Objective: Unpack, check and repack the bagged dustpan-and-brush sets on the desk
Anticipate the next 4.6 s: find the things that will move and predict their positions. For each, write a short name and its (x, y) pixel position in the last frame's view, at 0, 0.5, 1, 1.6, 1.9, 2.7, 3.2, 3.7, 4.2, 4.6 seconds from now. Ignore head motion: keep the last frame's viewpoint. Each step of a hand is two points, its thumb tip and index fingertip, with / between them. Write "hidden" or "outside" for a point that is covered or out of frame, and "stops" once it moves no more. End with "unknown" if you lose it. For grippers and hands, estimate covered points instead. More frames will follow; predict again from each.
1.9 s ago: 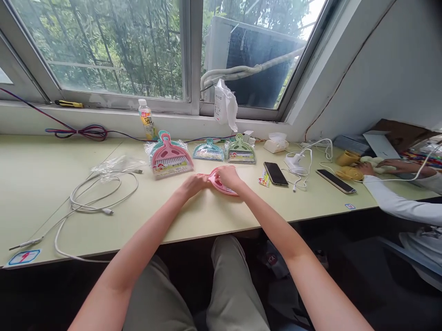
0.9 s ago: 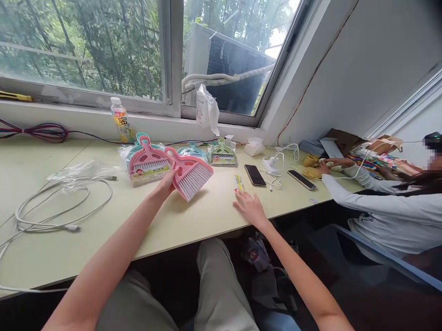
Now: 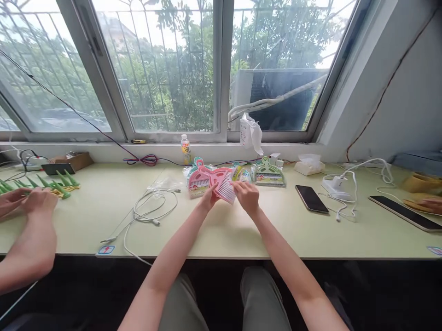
pink dustpan with brush: (221, 183) (224, 177) (228, 178) (233, 180) (229, 183) (236, 177) (233, 185) (234, 182) stops
colourful paper label card: (237, 173) (236, 180) (238, 182) (242, 182) (239, 185) (245, 180) (242, 187) (242, 184) stops
clear plastic bag: (164, 185) (164, 185) (164, 185) (167, 186) (168, 186) (200, 171) (197, 173) (202, 170) stops
left hand: (220, 182)/(222, 181) (224, 191)/(221, 179) (232, 193)/(226, 179) (181, 190)/(178, 184) (185, 188)/(178, 186) (204, 182)/(209, 175) (195, 182)/(196, 170) (203, 180)/(205, 172) (208, 181)/(214, 176) (201, 179)/(207, 172)
right hand: (237, 184)/(232, 181) (225, 193)/(222, 194) (236, 182)/(238, 183) (240, 185)/(243, 184) (237, 186)/(241, 186) (244, 182)/(248, 182) (243, 190)/(244, 188) (240, 185)/(244, 184) (243, 184)/(245, 183) (245, 184)/(246, 183)

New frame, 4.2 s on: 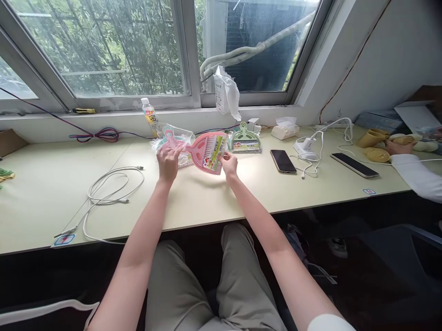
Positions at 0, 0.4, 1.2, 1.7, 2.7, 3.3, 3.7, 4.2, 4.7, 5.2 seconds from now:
clear plastic bag: (173, 141) (171, 141) (182, 132) (178, 140) (198, 138) (201, 143) (204, 142) (207, 140) stops
left hand: (177, 155)/(185, 149) (169, 153)/(176, 145) (193, 159)/(194, 146) (181, 156)/(181, 141) (194, 152)/(198, 149) (202, 161)/(203, 156) (207, 161)/(211, 156) (210, 166)/(215, 160) (206, 161)/(199, 151) (203, 162)/(197, 152)
right hand: (217, 155)/(219, 153) (219, 155)/(220, 153) (215, 156)/(220, 157) (214, 158)/(217, 157) (213, 156)/(217, 157) (216, 158)/(218, 157) (217, 155)/(221, 156) (218, 155)/(224, 154) (220, 153)/(223, 153) (225, 149)/(226, 146)

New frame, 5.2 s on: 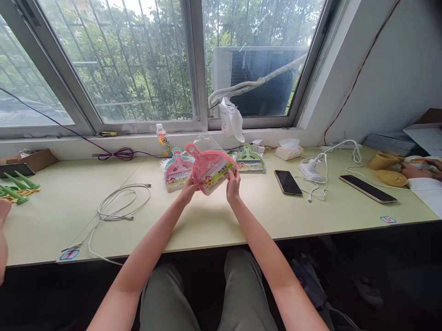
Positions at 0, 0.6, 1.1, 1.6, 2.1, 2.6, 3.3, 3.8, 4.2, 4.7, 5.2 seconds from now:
left hand: (206, 182)/(202, 172) (214, 184)/(212, 176) (212, 181)/(211, 175) (211, 181)/(211, 175) (209, 180)/(209, 173) (210, 181)/(211, 174) (210, 179)/(211, 173) (210, 180)/(210, 175) (209, 179)/(210, 176) (212, 180)/(215, 177) (212, 180)/(211, 177)
right hand: (228, 170)/(229, 167) (225, 172)/(227, 170) (229, 170)/(228, 171) (226, 170)/(226, 170) (218, 179)/(222, 171) (218, 177)/(224, 171) (220, 176)/(227, 170) (222, 176)/(225, 169) stops

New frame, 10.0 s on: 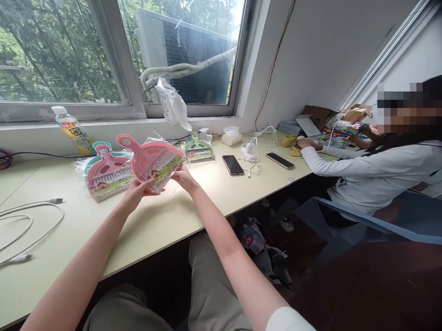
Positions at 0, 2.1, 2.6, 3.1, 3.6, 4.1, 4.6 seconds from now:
pink dustpan with brush: (154, 162) (143, 173) (144, 172) (147, 174) (158, 163) (152, 167) (149, 167)
colourful paper label card: (164, 171) (148, 180) (150, 180) (152, 181) (160, 171) (156, 176) (154, 176)
clear plastic bag: (155, 162) (143, 172) (146, 172) (147, 174) (158, 163) (153, 167) (150, 167)
left hand: (156, 179)/(158, 177) (134, 186)/(135, 184) unknown
right hand: (168, 172)/(171, 162) (168, 167)/(167, 169) (171, 167)/(168, 164) (169, 171)/(167, 168) (179, 167)/(178, 162) (174, 168)/(174, 164) (163, 172)/(171, 164)

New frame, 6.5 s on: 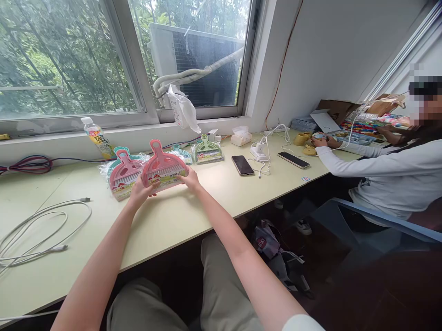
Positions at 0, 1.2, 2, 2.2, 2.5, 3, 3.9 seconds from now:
pink dustpan with brush: (163, 169) (164, 169) (165, 174) (169, 174) (172, 171) (139, 181) (125, 174)
colourful paper label card: (166, 178) (167, 178) (167, 183) (171, 182) (174, 180) (144, 191) (133, 181)
clear plastic bag: (164, 169) (164, 169) (165, 174) (169, 174) (172, 171) (139, 181) (125, 174)
left hand: (161, 183)/(151, 175) (157, 180)/(151, 175) (161, 182)/(157, 176) (155, 179)/(152, 173) (133, 191)/(112, 178) (116, 187)/(114, 181) (137, 184)/(141, 187)
right hand: (173, 175)/(178, 167) (180, 170)/(179, 167) (181, 175)/(180, 173) (182, 173)/(181, 171) (185, 173)/(185, 169) (160, 178)/(159, 175) (152, 166)/(153, 164)

